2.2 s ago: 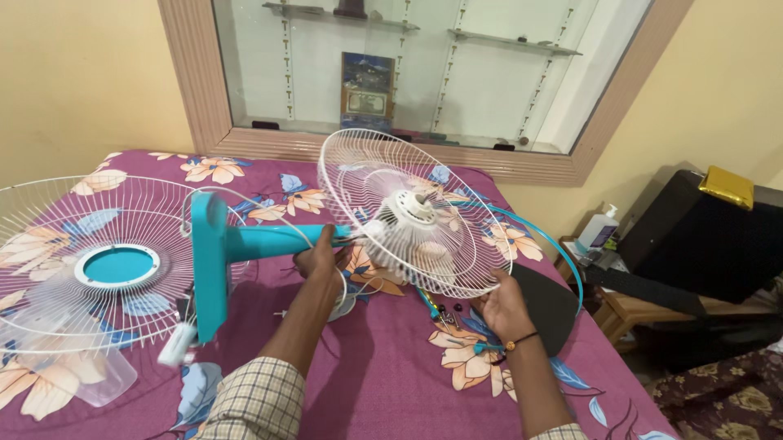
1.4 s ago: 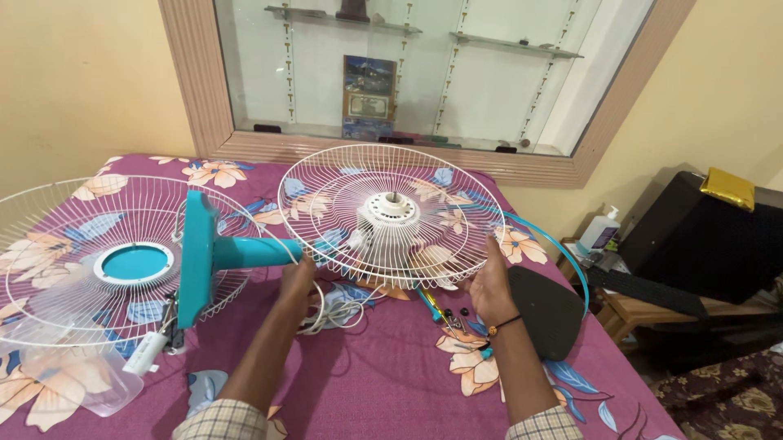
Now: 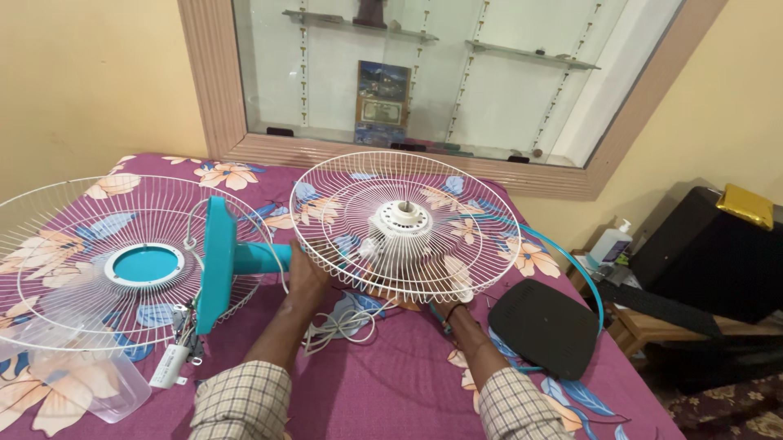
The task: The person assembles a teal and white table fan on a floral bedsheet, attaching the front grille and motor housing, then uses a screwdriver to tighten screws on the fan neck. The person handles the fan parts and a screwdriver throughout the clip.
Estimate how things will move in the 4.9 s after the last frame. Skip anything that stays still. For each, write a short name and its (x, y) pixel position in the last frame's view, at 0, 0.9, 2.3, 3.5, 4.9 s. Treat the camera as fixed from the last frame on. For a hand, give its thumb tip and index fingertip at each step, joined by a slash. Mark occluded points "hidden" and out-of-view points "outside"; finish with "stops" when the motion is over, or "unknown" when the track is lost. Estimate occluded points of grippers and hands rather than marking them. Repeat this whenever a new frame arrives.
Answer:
teal and white table fan: (350, 254) (351, 257) (358, 270) stops
left hand: (329, 262)/(331, 250) (326, 270)/(330, 252) (347, 284)/(347, 255) stops
right hand: (416, 275)/(418, 264) (420, 252)/(431, 238) (411, 271)/(434, 261) (389, 274)/(445, 229) (386, 280)/(392, 241)

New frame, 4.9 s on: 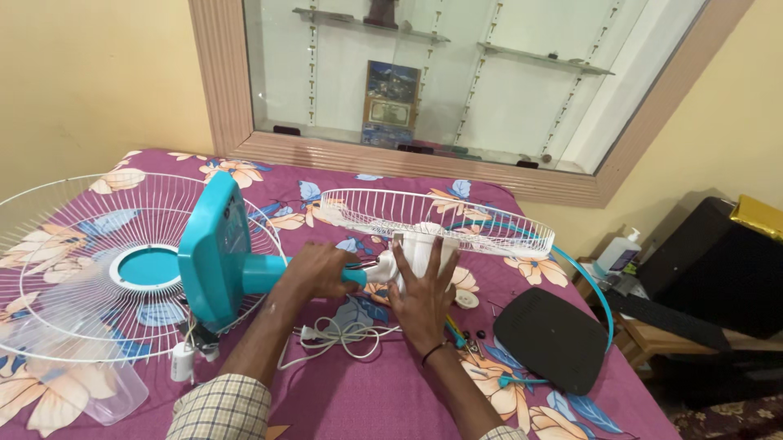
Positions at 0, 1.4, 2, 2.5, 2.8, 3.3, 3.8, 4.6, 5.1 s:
teal and white table fan: (360, 276) (356, 276) (359, 275) (360, 277) (360, 279) (357, 278) (353, 275) (344, 275) (335, 274)
left hand: (354, 292)/(356, 263) (341, 287)/(347, 261) (352, 293)/(351, 263) (351, 287)/(354, 265) (355, 294)/(356, 269) (354, 291)/(350, 263) (136, 250)/(132, 252) (232, 261)/(234, 255) (231, 265)/(234, 268)
right hand: (391, 287)/(397, 247) (373, 282)/(373, 254) (377, 273)/(376, 252) (376, 273)/(375, 258) (375, 275)/(374, 257) (372, 284)/(365, 261) (366, 284)/(360, 259) (340, 292)/(348, 262) (288, 289)/(302, 251)

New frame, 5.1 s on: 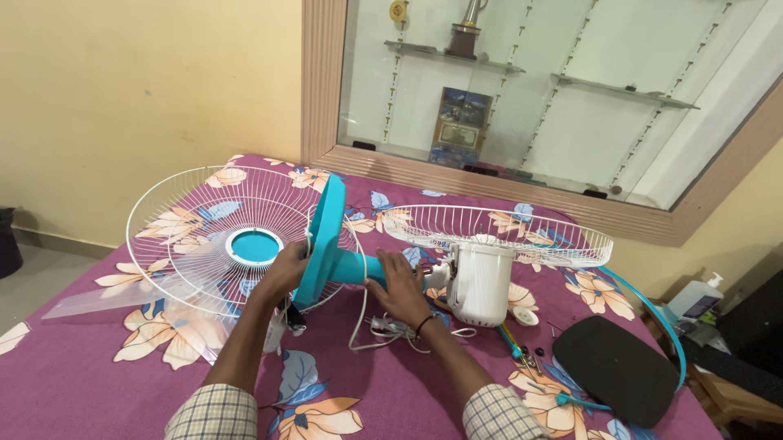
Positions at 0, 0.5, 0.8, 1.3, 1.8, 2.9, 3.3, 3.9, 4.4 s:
teal and white table fan: (409, 274) (419, 275) (421, 272) (428, 278) (433, 276) (437, 274) (437, 268) (439, 269) (434, 278)
left hand: (324, 254)/(324, 257) (313, 251)/(311, 254) (312, 253)/(309, 255) (310, 261)/(303, 263) (351, 250)/(341, 252) (429, 294)/(435, 256) (428, 292)/(441, 246) (437, 289)/(441, 240) (434, 299)/(440, 242)
right hand: (367, 282)/(381, 250) (393, 281)/(395, 261) (399, 280)/(396, 253) (446, 290)/(439, 260) (456, 289)/(512, 257) (479, 291)/(530, 248) (484, 286)/(523, 236) stops

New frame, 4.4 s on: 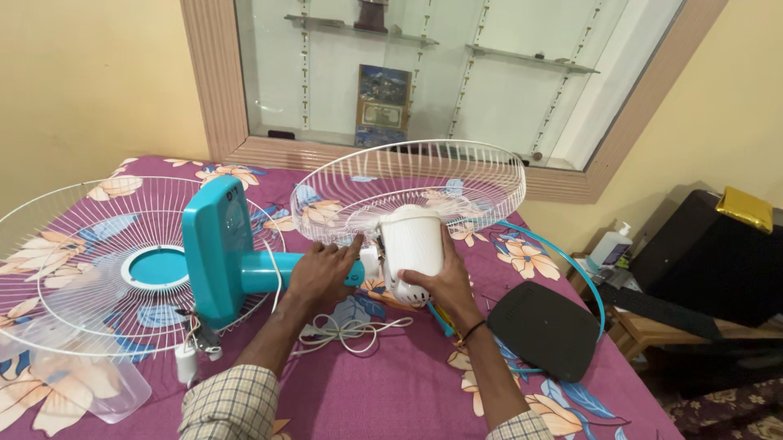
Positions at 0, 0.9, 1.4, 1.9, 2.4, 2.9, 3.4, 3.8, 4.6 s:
left hand: (356, 294)/(356, 233) (350, 292)/(353, 251) (354, 294)/(358, 247) (361, 290)/(355, 255) (429, 317)/(424, 305) (472, 336)/(481, 318) (475, 337)/(474, 323) (478, 342)/(482, 333) (477, 341)/(477, 332)
right hand: (401, 277)/(436, 221) (394, 294)/(439, 239) (395, 295)/(442, 244) (427, 281)/(447, 259) (492, 307)/(488, 298) (501, 336)/(501, 323) (501, 345)/(501, 338) (509, 347)/(507, 334) (509, 345)/(510, 339)

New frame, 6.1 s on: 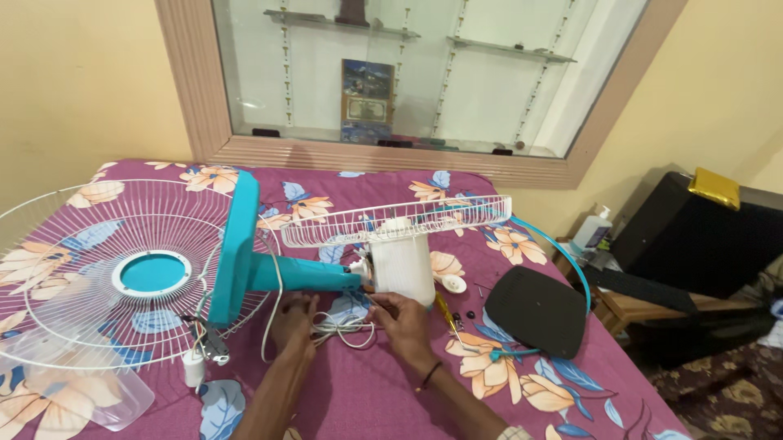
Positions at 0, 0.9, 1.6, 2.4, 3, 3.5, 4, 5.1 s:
teal and white table fan: (352, 279) (352, 272) (353, 266) stops
small metal screw: (367, 293) hidden hidden hidden hidden hidden hidden (362, 273)
left hand: (303, 298)/(301, 296) (298, 281)/(304, 279) (309, 287)/(301, 278) (321, 278)/(326, 271) (332, 281)/(333, 273) (337, 283)/(340, 271) (338, 283)/(342, 270) (342, 281)/(348, 274)
right hand: (372, 307)/(369, 296) (359, 303)/(367, 297) (358, 291)/(356, 288) (369, 292)/(367, 272) (370, 287)/(366, 266) (370, 281)/(356, 258) (373, 280)/(357, 253) (362, 281)/(360, 278)

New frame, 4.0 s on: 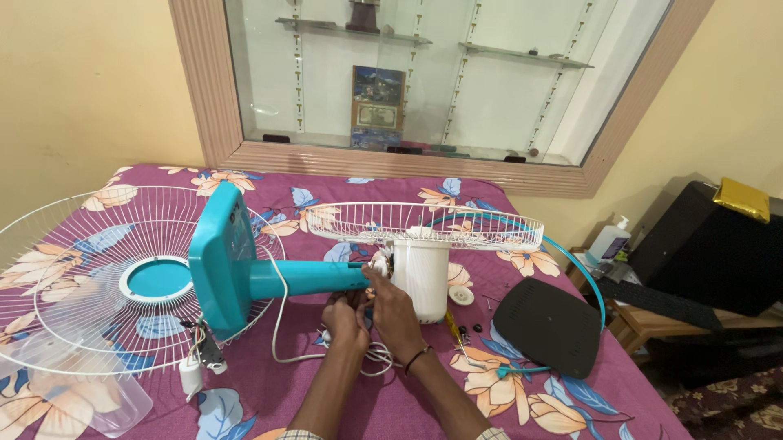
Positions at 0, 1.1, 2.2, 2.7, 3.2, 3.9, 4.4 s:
right hand: (380, 294)/(364, 266) (369, 295)/(367, 291) (369, 293)/(370, 292) (363, 285)/(363, 299) (365, 289)/(363, 303) (361, 293)/(366, 287) (359, 296)/(362, 291)

